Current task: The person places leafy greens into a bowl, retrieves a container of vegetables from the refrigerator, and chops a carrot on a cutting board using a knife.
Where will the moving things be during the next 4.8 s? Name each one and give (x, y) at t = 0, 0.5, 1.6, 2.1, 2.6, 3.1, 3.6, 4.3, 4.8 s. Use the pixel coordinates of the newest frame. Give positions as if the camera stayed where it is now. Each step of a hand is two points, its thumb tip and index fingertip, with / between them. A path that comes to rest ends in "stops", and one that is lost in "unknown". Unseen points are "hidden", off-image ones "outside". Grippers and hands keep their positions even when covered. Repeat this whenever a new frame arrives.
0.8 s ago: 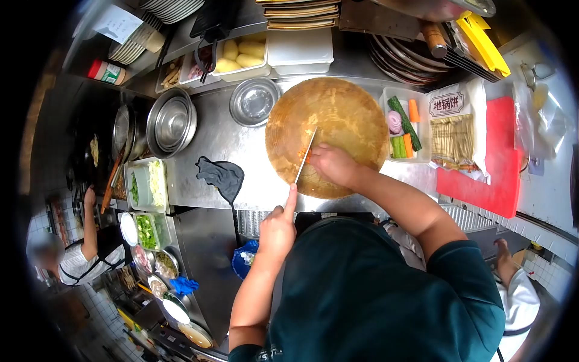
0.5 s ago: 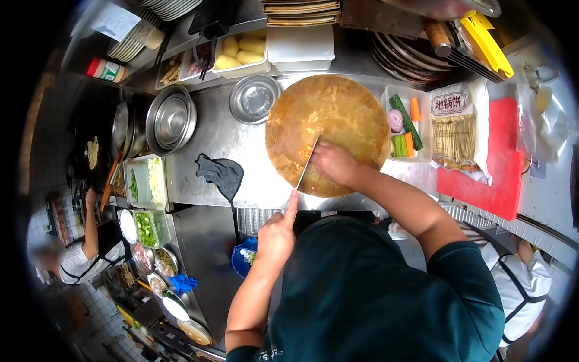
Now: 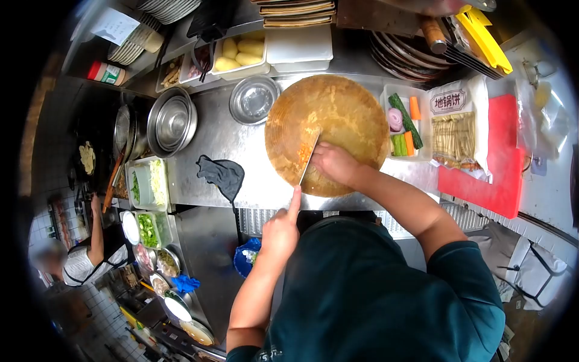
steel cleaver: (308, 158) (310, 157) (301, 159) (305, 161) (313, 160) (312, 157) (314, 157) (320, 158) (317, 153)
right hand: (317, 163)/(314, 163) (319, 165)/(317, 165) (327, 153)/(326, 153) (327, 152)/(326, 152) (323, 169)/(322, 166) (322, 168)/(322, 166) (323, 168)/(322, 166) (329, 171)/(328, 167) (330, 171)/(330, 169)

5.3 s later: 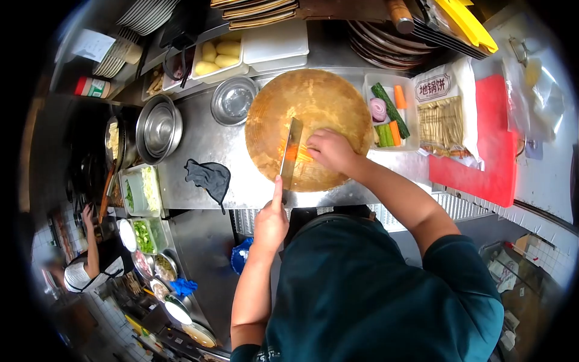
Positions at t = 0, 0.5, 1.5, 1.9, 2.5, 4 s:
steel cleaver: (290, 152) (290, 152) (283, 148) (261, 152) (252, 160) (258, 167)
left hand: (281, 208)/(275, 177) (280, 209)/(274, 178) (276, 208)/(264, 180) (265, 210)/(247, 186) (261, 216)/(241, 194) (265, 223)/(247, 200)
right hand: (313, 149)/(312, 147) (314, 144)/(315, 143) (297, 139)/(295, 141) (304, 138)/(305, 137) (301, 142)/(302, 141) (311, 153)/(304, 149)

